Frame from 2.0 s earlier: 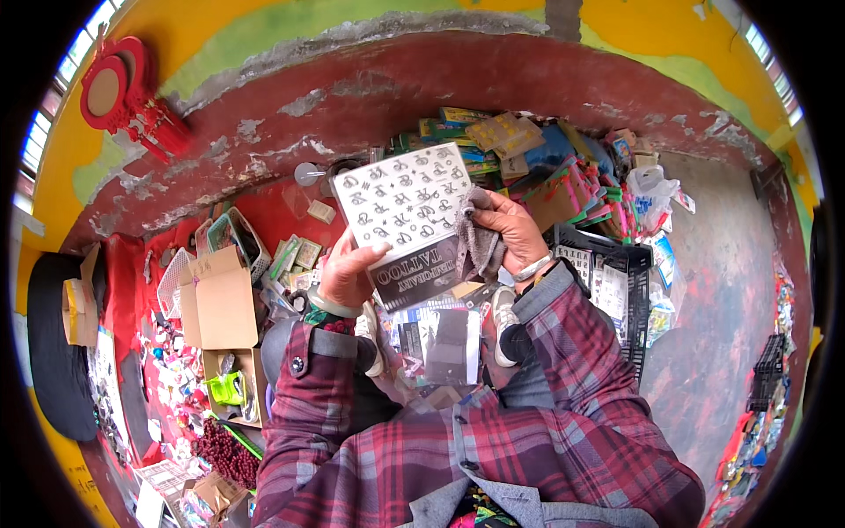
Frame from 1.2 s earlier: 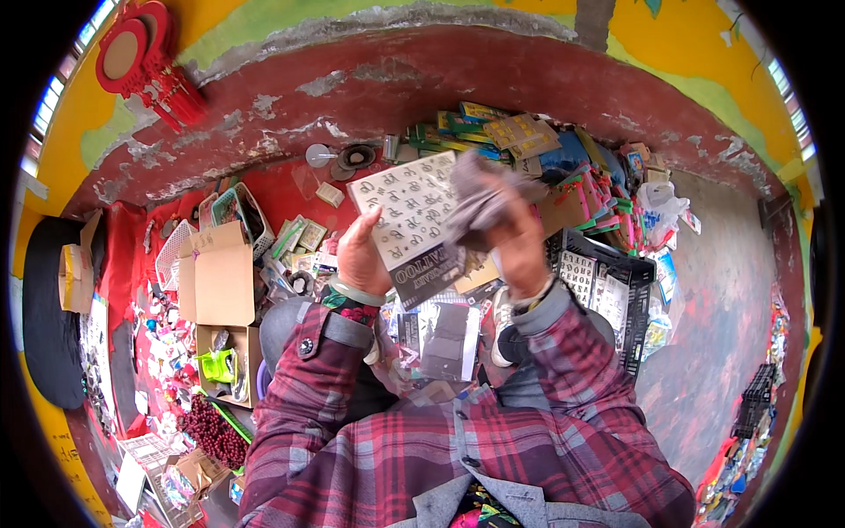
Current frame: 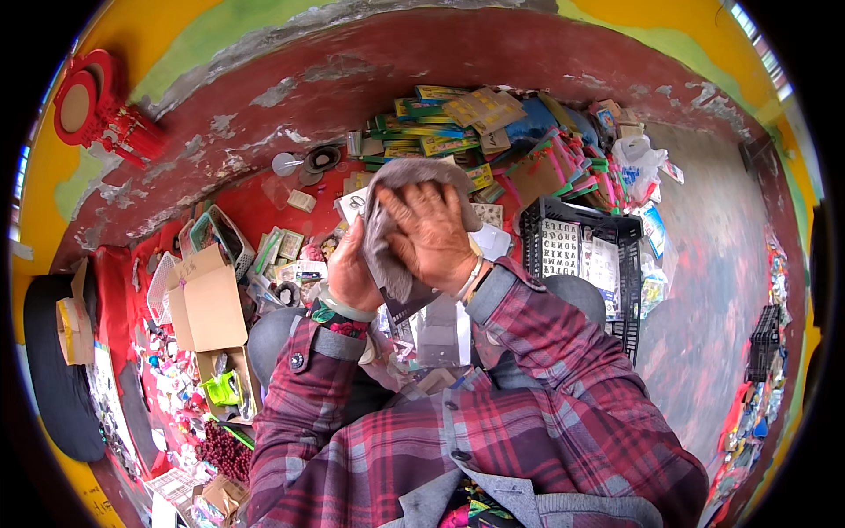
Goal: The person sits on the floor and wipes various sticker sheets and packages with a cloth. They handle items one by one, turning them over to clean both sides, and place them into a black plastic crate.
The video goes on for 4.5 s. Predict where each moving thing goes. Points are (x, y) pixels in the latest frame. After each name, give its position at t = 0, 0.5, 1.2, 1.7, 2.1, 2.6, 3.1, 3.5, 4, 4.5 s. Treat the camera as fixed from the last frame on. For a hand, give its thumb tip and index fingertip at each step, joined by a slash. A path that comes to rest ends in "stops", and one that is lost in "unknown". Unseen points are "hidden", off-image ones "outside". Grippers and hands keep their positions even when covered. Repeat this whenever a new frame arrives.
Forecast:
white tattoo sticker pack with small black symbols: (393, 253) (399, 235) (404, 169) (366, 201) (369, 199) (417, 270) (414, 281) (398, 194) (393, 186) (386, 227)
grey wiping cloth: (407, 211) (471, 181) (457, 181) (408, 229) (443, 191) (395, 203) (386, 218) (377, 235) (384, 210) (438, 199)
left hand: (349, 218)/(386, 195) (337, 210)/(369, 198) (306, 193)/(336, 181) (323, 203)/(345, 183) (314, 203)/(353, 181) (344, 222)/(390, 194) (345, 220)/(395, 201) (316, 212)/(368, 187) (344, 217)/(375, 194) (326, 212)/(357, 190)
right hand: (384, 241)/(383, 188) (463, 164)/(436, 161) (465, 175)/(461, 154) (401, 271)/(370, 252) (450, 216)/(432, 189) (393, 234)/(387, 177) (390, 245)/(376, 189) (379, 264)/(359, 215) (382, 250)/(372, 190) (433, 182)/(423, 167)

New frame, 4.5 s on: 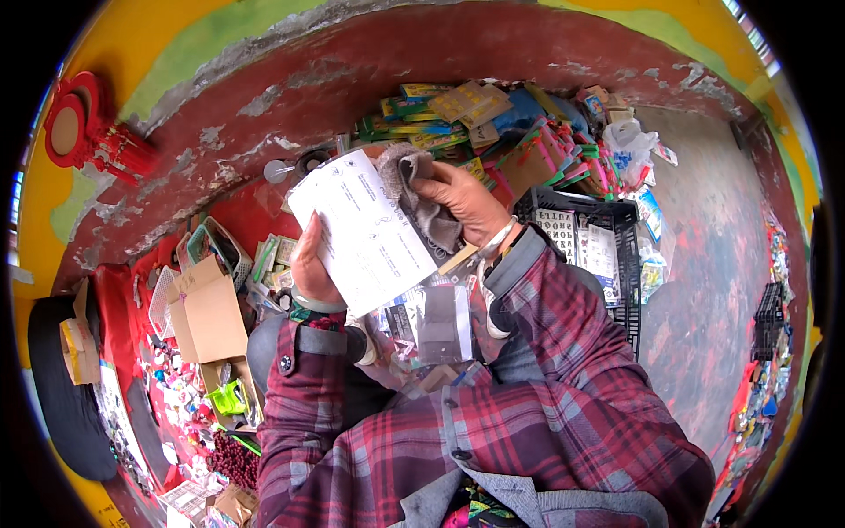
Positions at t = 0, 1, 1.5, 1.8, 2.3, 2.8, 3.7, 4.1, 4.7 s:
white tattoo sticker pack with small black symbols: (372, 227) (361, 183) (359, 195) (347, 173) (385, 188) (367, 175) (401, 174) (417, 174) (409, 171)
grey wiping cloth: (422, 195) (368, 240) (401, 183) (431, 214) (402, 274) (374, 273) (356, 197) (375, 200) (398, 219)
left hand: (312, 216)/(341, 193) (321, 218)/(351, 202) (316, 216)/(350, 188) (294, 216)/(322, 182) (342, 214)/(362, 204) (342, 207)/(354, 201) (380, 220)/(372, 195) (391, 237)/(393, 213) (396, 248)/(408, 227)
right hand: (416, 179)/(405, 165) (387, 258)/(367, 221) (410, 194)/(407, 163) (429, 180)/(416, 183) (383, 255)/(370, 237) (408, 197)/(393, 198) (412, 212)/(400, 197) (443, 175)/(410, 176) (438, 179)/(409, 178)

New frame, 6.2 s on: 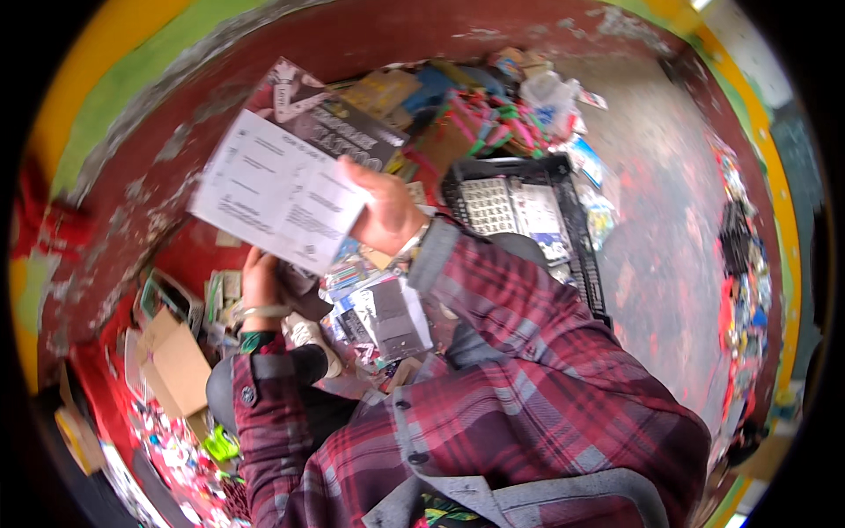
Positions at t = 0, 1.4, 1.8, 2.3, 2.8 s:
white tattoo sticker pack with small black symbols: (301, 165) (557, 297) (558, 302) (554, 301) hidden
grey wiping cloth: (298, 284) (305, 279) (308, 296) (311, 302) (313, 273)
left hand: (268, 248)/(274, 234) (283, 245)/(296, 239) (286, 262)/(300, 258) (291, 268)/(304, 263) (278, 259)/(290, 254)
right hand: (340, 162)/(304, 176) (572, 327)/(569, 321) (572, 324)/(570, 321) (571, 319)/(568, 319) (496, 190)/(489, 173)

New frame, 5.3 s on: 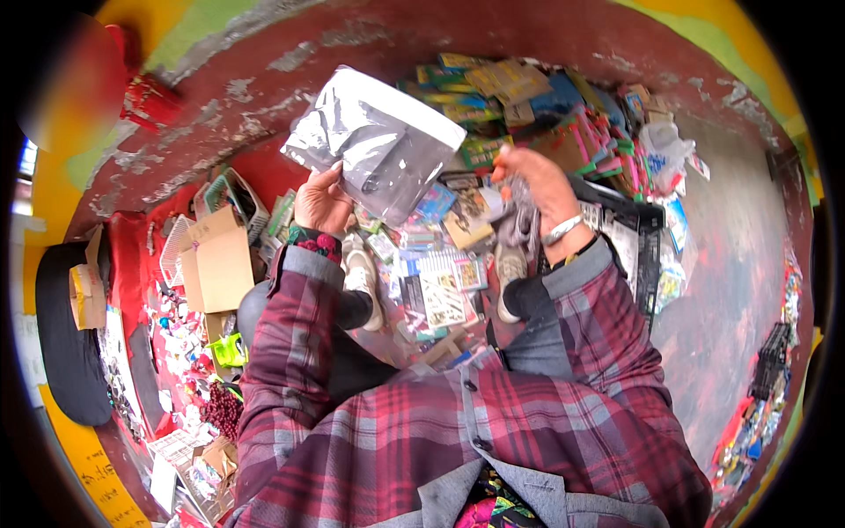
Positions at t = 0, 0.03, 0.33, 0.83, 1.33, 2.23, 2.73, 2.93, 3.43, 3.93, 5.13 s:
grey wiping cloth: (519, 218) (515, 221) (458, 239) (507, 232) (520, 224) (510, 208) (505, 200) (512, 222) (517, 242) (504, 243) (541, 224)
grey fabric in clear package with white strip: (374, 145) (365, 139) (380, 137) (404, 166) (408, 183) (418, 189) (415, 170) (404, 167) (391, 180) (400, 187) (430, 182)
left hand: (337, 169)/(337, 151) (328, 163)/(327, 144) (351, 181)/(343, 154) (315, 176)/(329, 161) (347, 189)/(355, 177) (361, 212)/(360, 190) (345, 191)/(341, 158) (343, 184)/(344, 165) (320, 187)/(328, 164) (328, 187)/(335, 174) (367, 186)/(369, 160)
right hand: (503, 153)/(495, 164) (497, 156)/(490, 168) (446, 184)/(433, 181) (479, 188)/(468, 185) (491, 180)/(505, 191) (502, 165)/(493, 128) (497, 165)/(485, 145) (488, 177)/(484, 179) (485, 206)/(475, 204) (466, 209)/(450, 198) (517, 184)/(505, 169)

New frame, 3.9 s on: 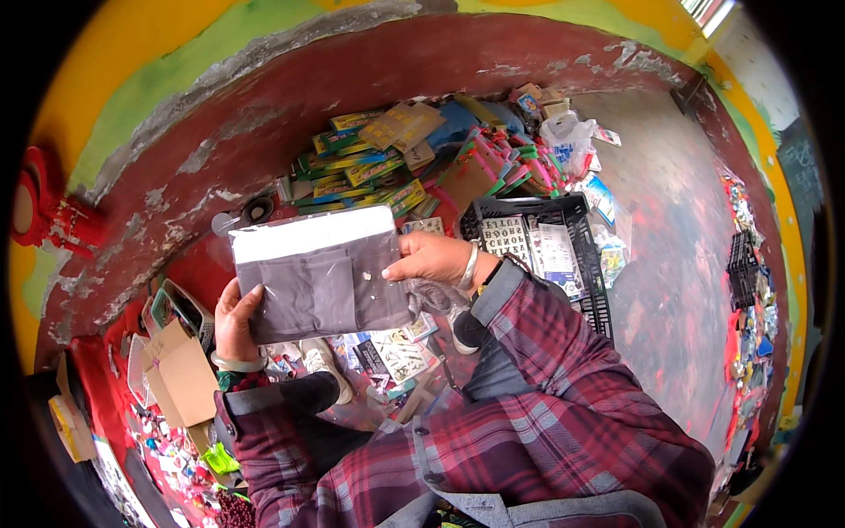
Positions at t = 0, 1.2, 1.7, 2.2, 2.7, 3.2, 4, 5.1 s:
grey wiping cloth: (430, 296) (461, 264) (417, 291) hidden hidden hidden hidden (424, 274)
grey fabric in clear package with white strip: (321, 275) (343, 262) (313, 259) (334, 326) (238, 264) (275, 300) (198, 287) (198, 287)
cream tattoo sticker pack with sword designs: (400, 356) (400, 356) (400, 356) (400, 356) (400, 356) (400, 356) (400, 356) (379, 334)
left hand: (258, 291)/(261, 275) (291, 282)/(287, 255) (313, 279)/(314, 263) (343, 331)/(342, 333) (240, 266)/(245, 266) (286, 303)/(282, 304) (309, 318)/(310, 322) (362, 317)/(357, 318)
right hand: (386, 277)/(369, 270) (428, 235)/(414, 223) (388, 256)/(380, 243) (386, 287)/(383, 280) (379, 299)/(377, 289) (379, 304)/(377, 294) (373, 309)/(367, 299) (406, 217)/(395, 229)

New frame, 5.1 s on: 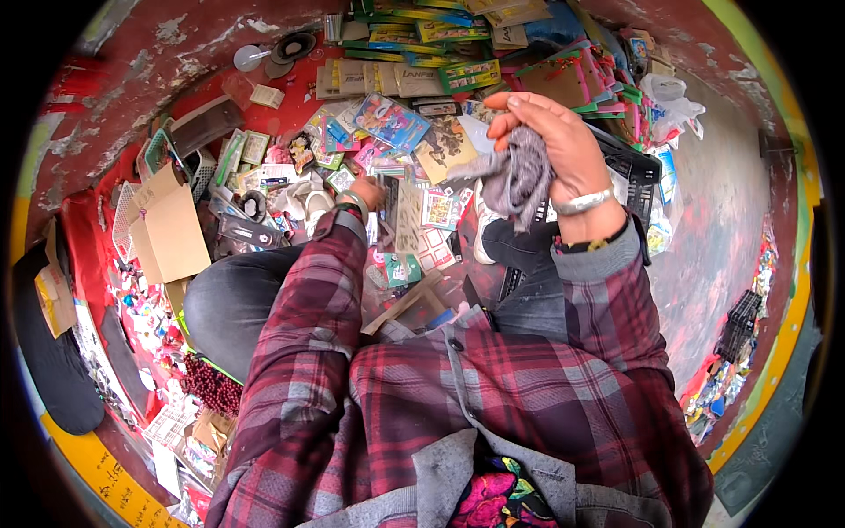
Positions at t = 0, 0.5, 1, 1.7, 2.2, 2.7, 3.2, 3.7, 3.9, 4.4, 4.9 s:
grey wiping cloth: (512, 178) (542, 122) (483, 160) (441, 123) (408, 116) (406, 122) (413, 116) (389, 121) (405, 124) (443, 110) (465, 121)
cream tattoo sticker pack with sword designs: (400, 214) (369, 141) (406, 49) (322, 151) (367, 193) (421, 230) (403, 214) (378, 114) (366, 133) (352, 125) (345, 99)
left hand: (384, 187)/(377, 187) (271, 116)/(283, 103) (225, 128)/(300, 71) (315, 132)/(363, 102) (287, 122)/(371, 83) (376, 148)/(419, 121) (335, 143)/(373, 109) (266, 135)/(306, 94) (254, 130)/(306, 78) (236, 134)/(279, 80) (245, 133)/(278, 86)
right hand: (517, 97)/(491, 105) (570, 56)/(548, 63) (482, 79)/(459, 72) (505, 64)/(458, 39) (375, 160)/(376, 85) (398, 103)/(420, 42) (390, 120)/(415, 42) (352, 204)/(330, 142) (383, 142)/(396, 70) (465, 71)/(455, 47) (484, 64)/(440, 59)

